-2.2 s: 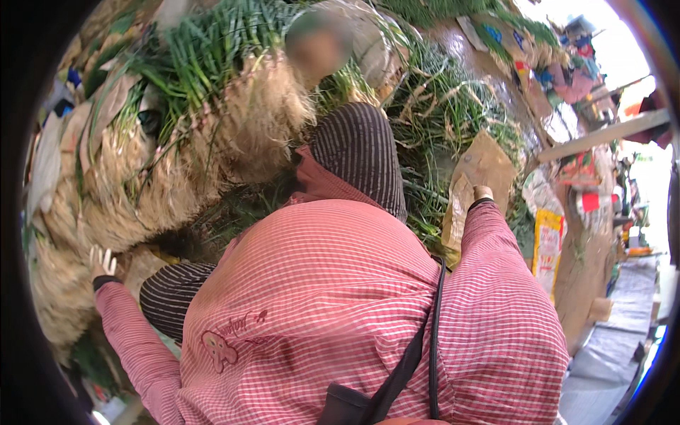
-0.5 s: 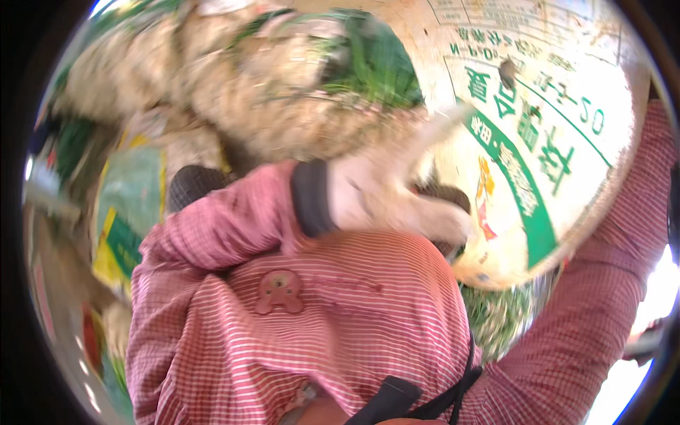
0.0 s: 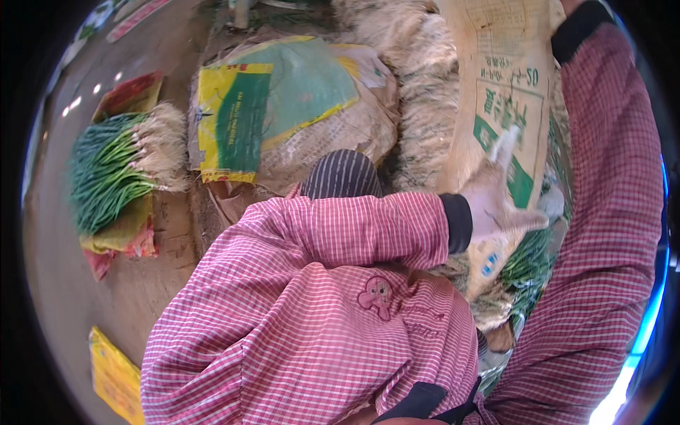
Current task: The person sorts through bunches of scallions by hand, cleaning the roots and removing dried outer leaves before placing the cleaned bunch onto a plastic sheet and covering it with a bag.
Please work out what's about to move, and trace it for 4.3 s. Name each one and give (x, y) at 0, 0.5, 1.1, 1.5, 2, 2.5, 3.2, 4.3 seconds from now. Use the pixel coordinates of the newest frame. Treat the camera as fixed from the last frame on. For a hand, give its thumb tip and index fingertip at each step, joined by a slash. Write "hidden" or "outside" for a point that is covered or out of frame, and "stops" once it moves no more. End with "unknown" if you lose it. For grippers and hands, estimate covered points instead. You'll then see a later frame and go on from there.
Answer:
tan plastic sack with green print: hidden (317, 32) (331, 94) (340, 90) (335, 109) (436, 165) stops
left hand: (538, 221)/(517, 129) (275, 0)/outside (269, 179)/(267, 152) (236, 152)/(238, 137) (256, 155)/(250, 144) (379, 118)/(386, 105) (492, 286)/(492, 279) (496, 281)/(493, 282)

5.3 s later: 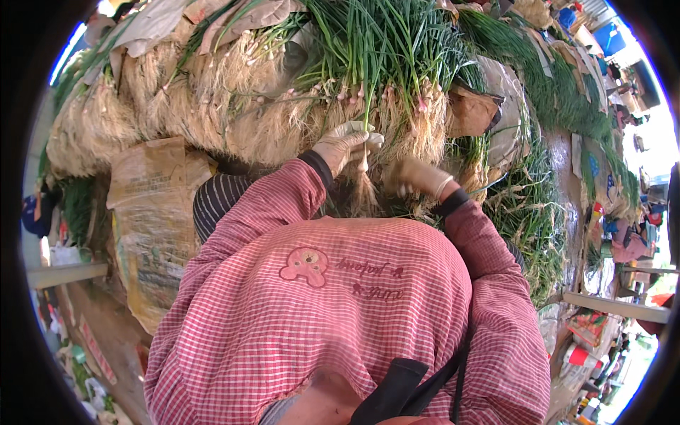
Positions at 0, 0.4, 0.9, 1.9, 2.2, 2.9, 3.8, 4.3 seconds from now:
bunch of scallions: (365, 133) (351, 112) (342, 123) (358, 130) (363, 127) (329, 106) (359, 122) (328, 94)
left hand: (365, 132)/(370, 129) (352, 109)/(357, 108) (362, 122)/(357, 123) (366, 142)/(371, 144) (370, 142)/(376, 145) (339, 109)/(349, 100) (368, 134)/(371, 134) (330, 98)/(339, 95)
right hand: (391, 187)/(394, 186) (374, 188)/(372, 186) (384, 151)/(391, 150) (388, 132)/(376, 123) (384, 131)/(377, 126) (404, 125)/(408, 123) (387, 131)/(379, 130) (411, 91)/(417, 91)

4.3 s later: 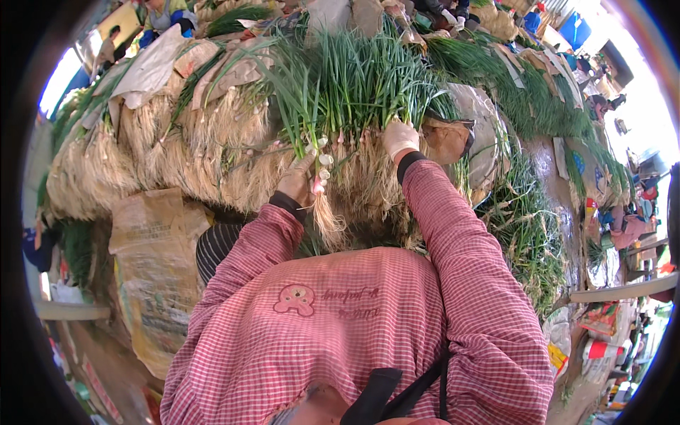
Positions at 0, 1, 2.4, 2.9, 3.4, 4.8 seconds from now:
bunch of scallions: (308, 147) (340, 166) (339, 175) (279, 142) (313, 163) (245, 155)
left hand: (311, 150)/(318, 146) (349, 175)/(358, 182) (356, 195)/(360, 200) (278, 144)/(301, 140) (336, 173)/(341, 178) (254, 167)/(266, 139)
right hand: (386, 132)/(391, 131) (357, 163)/(358, 156) (370, 167)/(365, 170) (388, 136)/(391, 132) (352, 194)/(355, 190) (399, 120)/(419, 117)

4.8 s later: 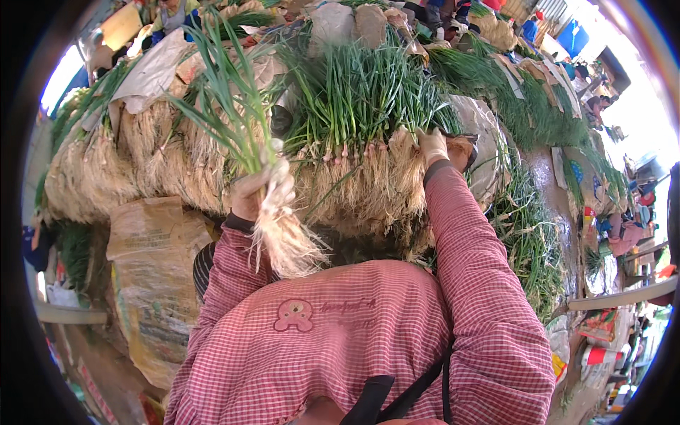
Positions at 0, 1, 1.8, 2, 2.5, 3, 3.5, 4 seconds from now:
bunch of scallions: (258, 159) (310, 169) (305, 172) (315, 178) (296, 196) (333, 200) (339, 188) (327, 181)
left hand: (267, 173)/(281, 143) (329, 170)/(342, 160) (325, 179)/(333, 180) (333, 182)/(339, 184) (318, 204)/(322, 194) (355, 214)/(359, 221) (355, 216)/(354, 223) (347, 199)/(344, 196)
right hand: (412, 129)/(432, 127) (389, 130)/(393, 126) (349, 193)/(349, 184) (358, 231)/(360, 228) (363, 198)/(366, 192) (354, 185)/(349, 193) (370, 200)/(369, 197) (359, 174)/(361, 176)

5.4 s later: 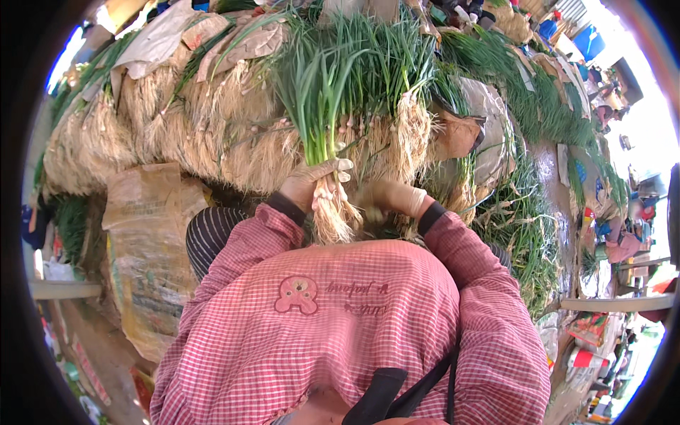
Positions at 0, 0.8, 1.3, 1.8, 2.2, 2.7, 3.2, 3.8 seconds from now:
bunch of scallions: (321, 149) (331, 152) (331, 160) (330, 161) (328, 162) (323, 162) (324, 161) (327, 167)
left hand: (334, 160)/(345, 164) (347, 171)/(359, 175) (345, 167)/(352, 172) (340, 177)/(352, 180) (338, 179)/(348, 186) (339, 173)/(349, 178) (344, 183)/(346, 184) (344, 184)/(347, 189)
right hand: (362, 211)/(357, 214) (353, 205)/(358, 187) (368, 145)/(361, 147) (360, 168)/(353, 168) (348, 173)/(340, 175) (390, 180)/(393, 181) (376, 161)/(375, 171) (410, 136)/(397, 140)

